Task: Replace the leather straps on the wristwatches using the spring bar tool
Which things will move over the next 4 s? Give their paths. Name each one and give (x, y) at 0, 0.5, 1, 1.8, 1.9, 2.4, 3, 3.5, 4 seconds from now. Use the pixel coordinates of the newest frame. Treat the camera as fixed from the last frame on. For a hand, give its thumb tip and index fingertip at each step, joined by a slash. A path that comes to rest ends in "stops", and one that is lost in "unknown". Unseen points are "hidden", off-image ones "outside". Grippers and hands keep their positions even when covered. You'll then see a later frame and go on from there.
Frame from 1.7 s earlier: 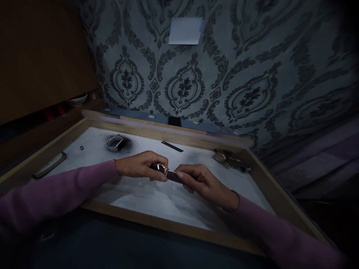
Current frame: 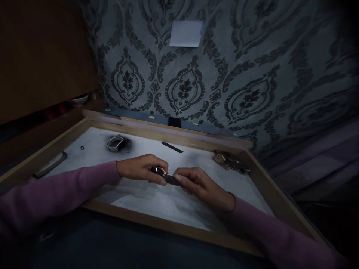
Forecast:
right hand: (174, 176)/(179, 190) (175, 174)/(180, 187) (175, 174)/(180, 188) (175, 174)/(179, 187) (175, 174)/(178, 187) (175, 173)/(177, 187) (176, 173)/(172, 185) stops

